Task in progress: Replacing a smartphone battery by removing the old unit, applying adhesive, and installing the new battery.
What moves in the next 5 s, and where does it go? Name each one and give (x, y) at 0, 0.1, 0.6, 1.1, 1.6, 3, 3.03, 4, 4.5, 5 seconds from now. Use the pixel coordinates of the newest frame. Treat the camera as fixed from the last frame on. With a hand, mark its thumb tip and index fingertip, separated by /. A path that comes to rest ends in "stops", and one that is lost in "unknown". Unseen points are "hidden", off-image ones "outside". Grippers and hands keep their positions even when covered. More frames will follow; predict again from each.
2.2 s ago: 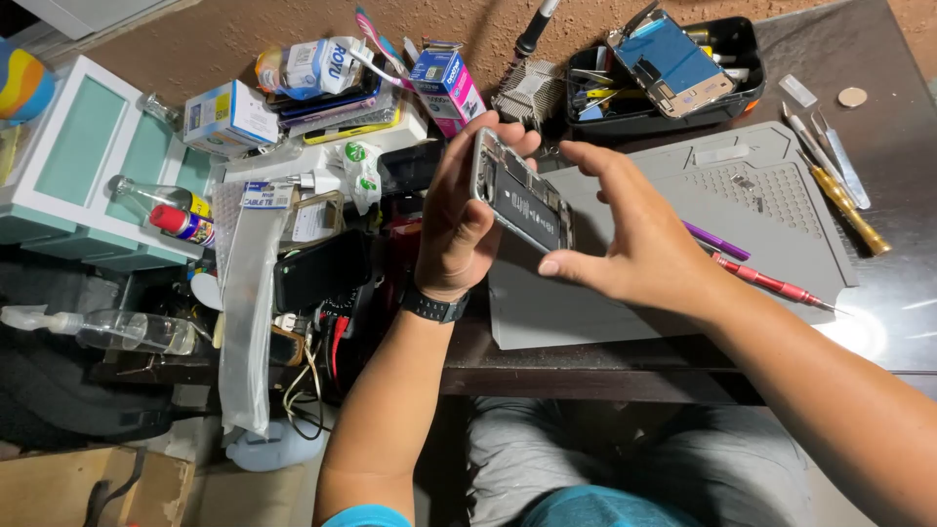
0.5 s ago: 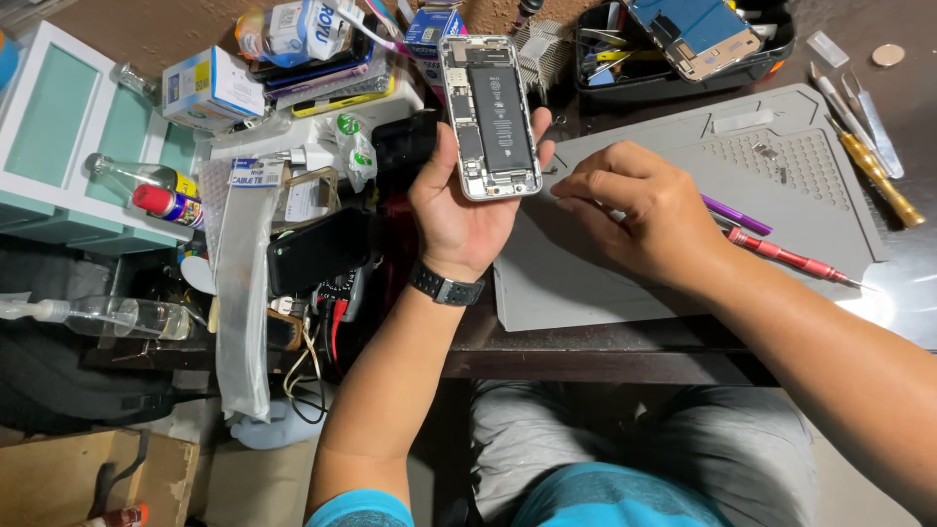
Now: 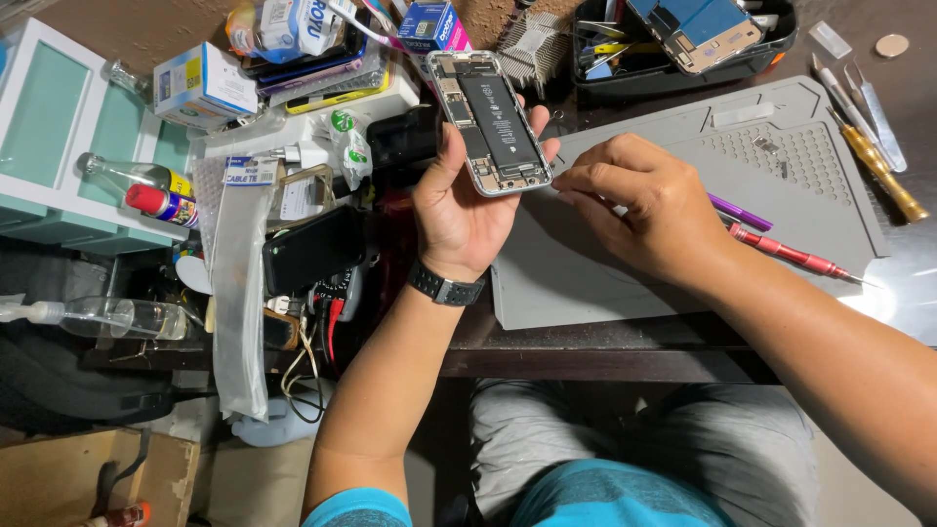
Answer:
opened smartphone body with battery: (488, 123) (489, 125) (482, 125) (513, 127) (570, 170) (551, 178) (550, 179) (572, 187) stops
left hand: (450, 129)/(486, 93) (451, 132)/(482, 94) (482, 149)/(479, 84) (533, 132)/(536, 103) (457, 162)/(591, 160) (545, 164)/(554, 150) (546, 164)/(554, 148) (566, 179)/(567, 174) (569, 182)/(564, 185) (567, 179)/(564, 184)
right hand: (572, 194)/(558, 188) (570, 193)/(560, 188) (578, 181)/(568, 177) (585, 156)/(595, 125) (645, 110)/(629, 105) (661, 201)/(664, 194) (659, 189)/(662, 180) (615, 146)/(623, 140) (613, 141)/(621, 140) (636, 135)/(633, 128)

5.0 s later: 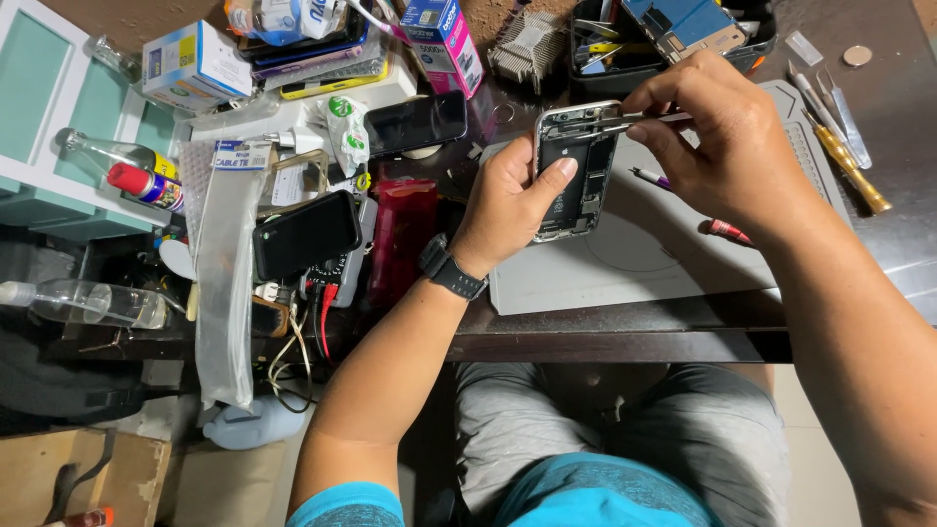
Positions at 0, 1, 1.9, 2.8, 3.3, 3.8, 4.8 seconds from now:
opened smartphone body with battery: (575, 171) (577, 170) (578, 171) (580, 171) (546, 172) (504, 204) (539, 193)
silver pointed tweezers: (615, 124) (604, 126) (606, 127) (614, 120) (637, 89) (604, 137) hidden
left hand: (569, 161)/(565, 167) (574, 162)/(561, 174) (575, 163)/(568, 166) (576, 162)/(571, 166) (536, 132)/(541, 113) (508, 147)/(558, 141) (499, 128)/(509, 141)
right hand: (636, 120)/(634, 112) (621, 121)/(618, 123) (622, 121)/(619, 124) (635, 112)/(634, 113) (665, 84)/(663, 90) (627, 131)/(627, 130) (588, 154)/(578, 123)

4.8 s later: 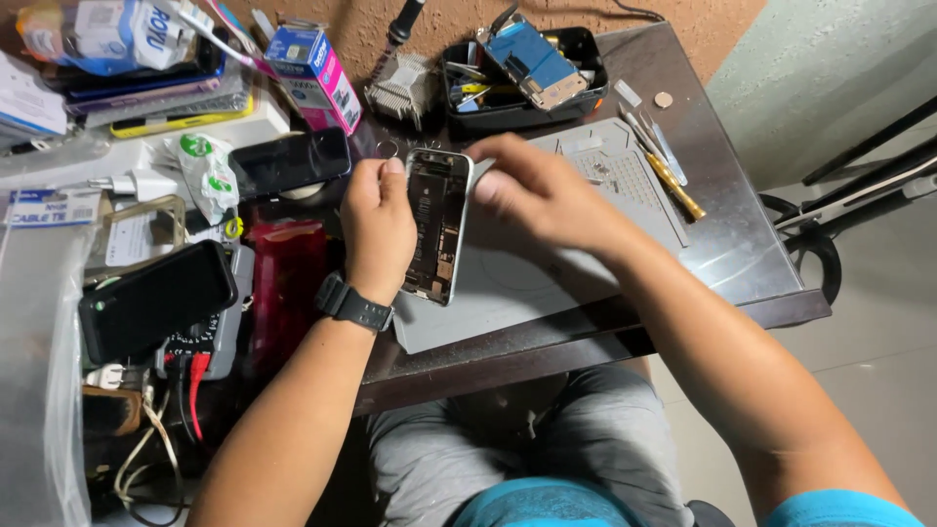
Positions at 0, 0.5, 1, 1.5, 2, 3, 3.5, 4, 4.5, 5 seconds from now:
opened smartphone body with battery: (435, 224) (484, 204) (482, 273) stops
blue-backed phone screen assembly: (533, 62) (533, 62) (533, 62) (533, 62) (533, 62) (533, 62) (533, 62) (533, 62) (533, 62) (510, 45)
left hand: (386, 162)/(398, 175) (395, 156)/(395, 152) (398, 157)/(396, 181) (393, 239)/(381, 258) (382, 292)/(379, 300) (366, 291)/(365, 261) (377, 277)/(360, 254) (375, 282)/(365, 266) (372, 280)/(362, 267) (456, 245)/(449, 229)
right hand: (479, 184)/(465, 155) (491, 177)/(476, 173) (464, 245)/(459, 244) (472, 245)/(455, 248) (464, 240)/(453, 233) (420, 228)/(398, 226) (403, 246)/(430, 246) (407, 238)/(441, 247) (488, 111)/(486, 95) (491, 66)/(539, 42)

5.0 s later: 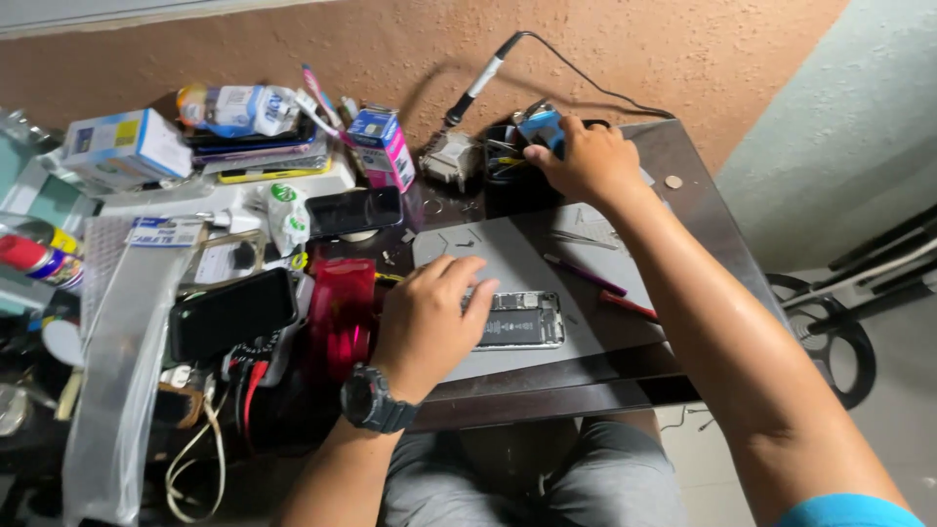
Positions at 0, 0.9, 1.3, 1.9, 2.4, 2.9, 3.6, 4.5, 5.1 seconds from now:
blue-backed phone screen assembly: (543, 130) (364, 212) (338, 207) (352, 211) stops
black and orange tool case: (534, 158) (534, 158) (534, 158) (534, 158) (552, 159) (547, 166) stops
left hand: (488, 284)/(483, 270) (424, 288)/(419, 282) (420, 286)/(417, 283) (455, 286)/(453, 260) (492, 208)/(492, 176) (500, 225)/(494, 218) (501, 232)/(492, 226) stops
right hand: (526, 146)/(567, 130) (395, 240)/(377, 198) (356, 236)/(344, 198) (551, 171)/(546, 158) (570, 207)/(571, 193) (570, 221)/(569, 207) (638, 161)/(633, 157) (562, 216)/(558, 200) (539, 208)/(541, 172)

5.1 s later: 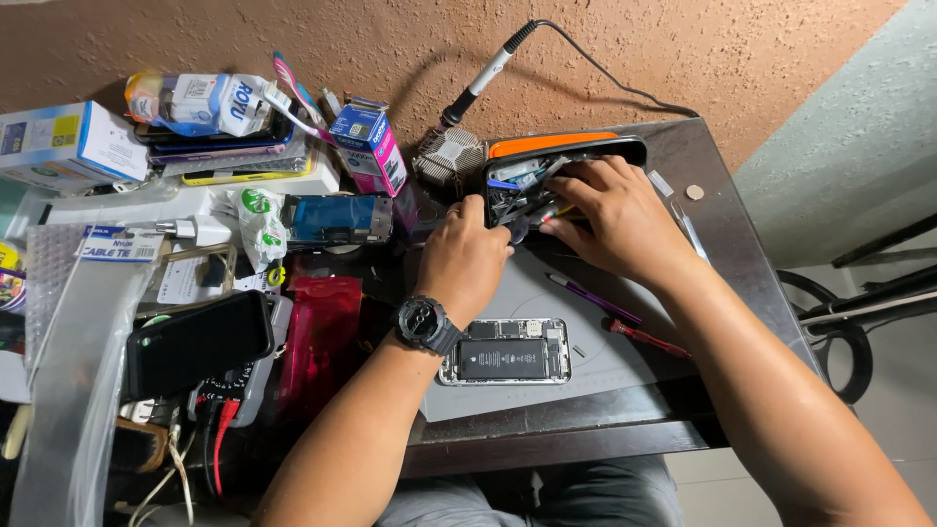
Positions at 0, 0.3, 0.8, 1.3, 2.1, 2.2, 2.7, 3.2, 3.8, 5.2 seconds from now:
opened smartphone body with battery: (504, 351) (504, 351) (504, 351) (504, 351) (504, 351) (504, 351) (507, 353) (520, 283) (483, 213) (462, 201)
yellow T-7000 glue tube: hidden (546, 201) (560, 203) (560, 185) stops
thin flat metal pry tool: hidden hidden hidden (639, 134) (620, 192) (609, 216) (592, 195) (652, 171) (603, 200) (583, 238)
left hand: (507, 254)/(496, 246) (508, 253)/(497, 244) (506, 249)/(496, 239) (507, 229)/(495, 221) (503, 219)/(483, 193) (519, 252)/(505, 239) (515, 374)/(524, 317) (531, 293)/(534, 270) (484, 204)/(473, 176) (465, 177)/(451, 170)
right hand: (549, 227)/(553, 185) (522, 216)/(543, 163) (576, 161)/(575, 136) (631, 135)/(640, 115) (635, 158)/(659, 140) (602, 178)/(610, 169) (596, 197)/(589, 180) (644, 151)/(649, 150) (595, 201)/(562, 182) (552, 222)/(549, 216)

